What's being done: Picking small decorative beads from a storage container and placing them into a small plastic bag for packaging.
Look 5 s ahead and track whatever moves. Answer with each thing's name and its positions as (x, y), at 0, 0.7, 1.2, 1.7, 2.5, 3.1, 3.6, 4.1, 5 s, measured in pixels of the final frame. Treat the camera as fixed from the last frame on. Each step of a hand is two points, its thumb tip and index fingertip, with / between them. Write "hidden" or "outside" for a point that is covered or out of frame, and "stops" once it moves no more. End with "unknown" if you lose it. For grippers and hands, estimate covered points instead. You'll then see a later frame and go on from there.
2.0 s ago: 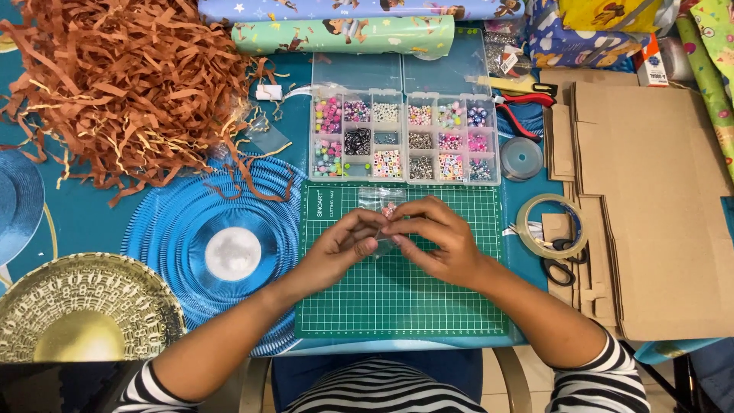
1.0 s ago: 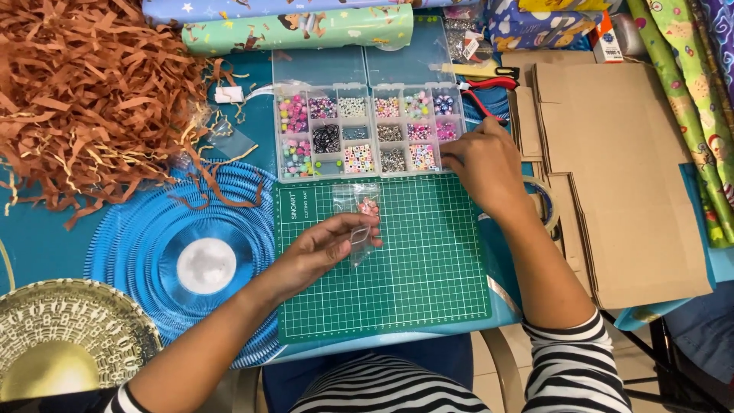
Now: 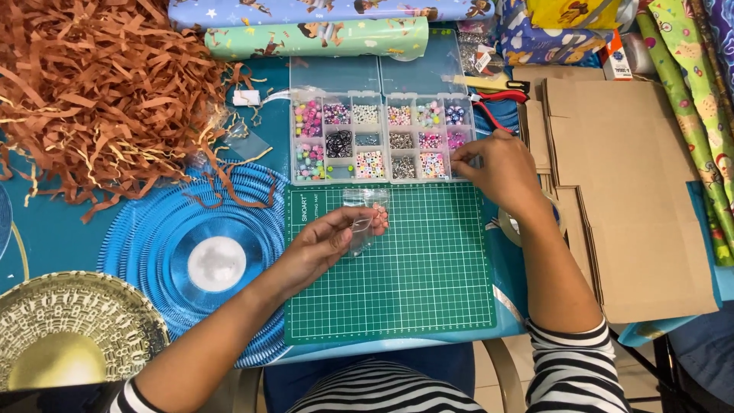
left hand: (352, 229)/(378, 212) (351, 227)/(375, 213) (351, 224)/(377, 209) (354, 230)/(379, 213) (363, 245)/(373, 223) stops
right hand: (458, 166)/(458, 161) (464, 163)/(459, 157) (453, 170)/(449, 165) (462, 165)/(457, 158) (380, 229)/(373, 225) (381, 230)/(370, 233) (379, 232)/(370, 236) (386, 229)/(371, 235) (378, 231)/(368, 228)

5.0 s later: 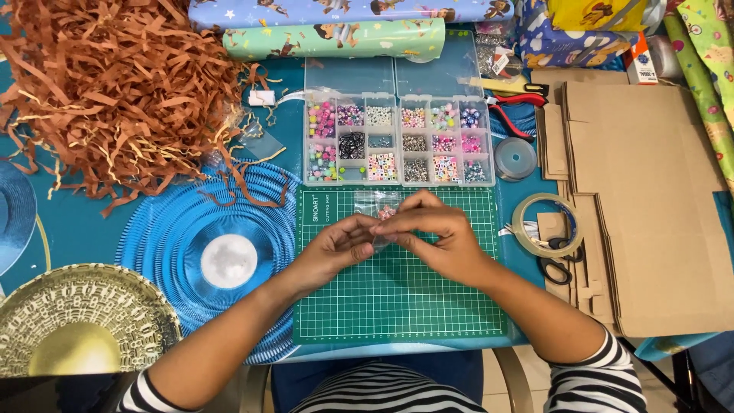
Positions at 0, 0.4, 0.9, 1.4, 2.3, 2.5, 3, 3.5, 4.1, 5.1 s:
left hand: (373, 248)/(385, 227) (374, 248)/(386, 229) (369, 242)/(385, 227) (384, 263)/(400, 245) (363, 232)/(395, 236) (364, 232)/(393, 238) (368, 236)/(399, 242) (364, 230)/(397, 227) (365, 229)/(396, 223) (372, 240)/(391, 226)
right hand: (388, 233)/(378, 230) (389, 232)/(381, 227) (380, 247)/(381, 240) (379, 228)/(383, 226) (414, 208)/(409, 195) (490, 165)/(486, 163) (468, 173)/(468, 167) (465, 174)/(459, 167) (470, 170)/(463, 166) (383, 229)/(379, 223)

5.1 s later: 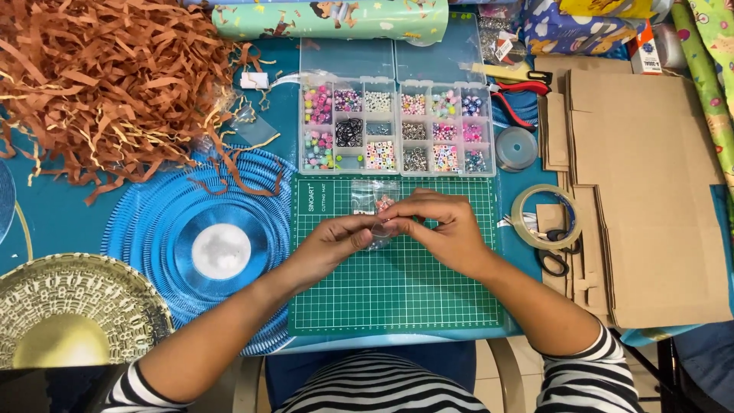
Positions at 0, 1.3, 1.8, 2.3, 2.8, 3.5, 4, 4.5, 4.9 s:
left hand: (372, 232)/(391, 218) (368, 229)/(388, 218) (369, 227)/(389, 214) (367, 228)/(387, 215) (369, 228)/(389, 215) (369, 229)/(388, 218) (372, 231)/(390, 219) (384, 258)/(401, 229) (389, 253)/(404, 231)

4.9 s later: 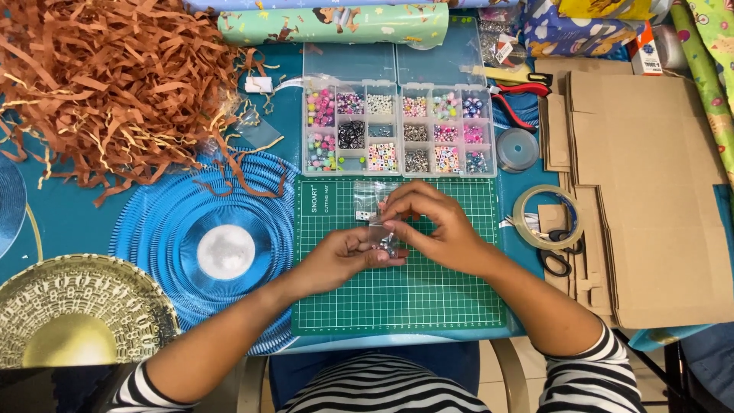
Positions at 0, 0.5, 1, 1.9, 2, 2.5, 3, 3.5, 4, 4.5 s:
left hand: (390, 253)/(405, 231) (361, 231)/(386, 222) (366, 219)/(395, 235) (363, 220)/(395, 237) (362, 221)/(395, 237) (367, 224)/(401, 228) (368, 226)/(398, 224) (366, 222)/(394, 219) stops
right hand: (383, 223)/(382, 220) (381, 233)/(379, 229) (492, 161)/(483, 162) (479, 166)/(477, 165) (479, 168)/(475, 165) (474, 166)/(473, 166) (491, 153)/(488, 144) (400, 220)/(388, 208) (390, 221)/(375, 216) (385, 221)/(371, 220)

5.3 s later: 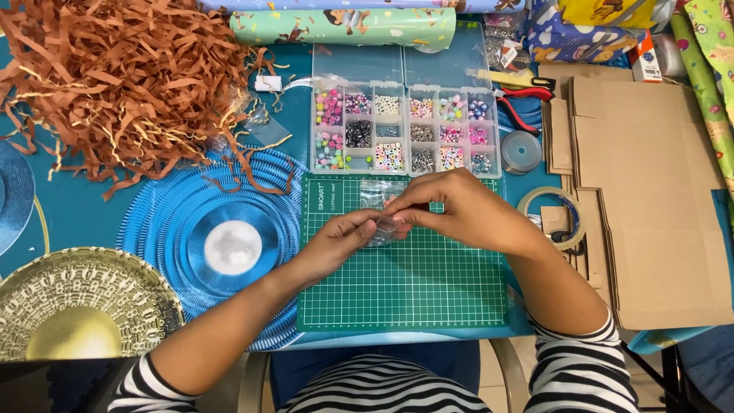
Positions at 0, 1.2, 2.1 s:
small clear plastic zip bag: (383, 231) (382, 229) (359, 204)
left hand: (377, 222)/(404, 216) (374, 219)/(396, 209) (342, 194)/(376, 184)
right hand: (395, 218)/(384, 215) (394, 213)/(374, 215) (293, 319)/(286, 310)

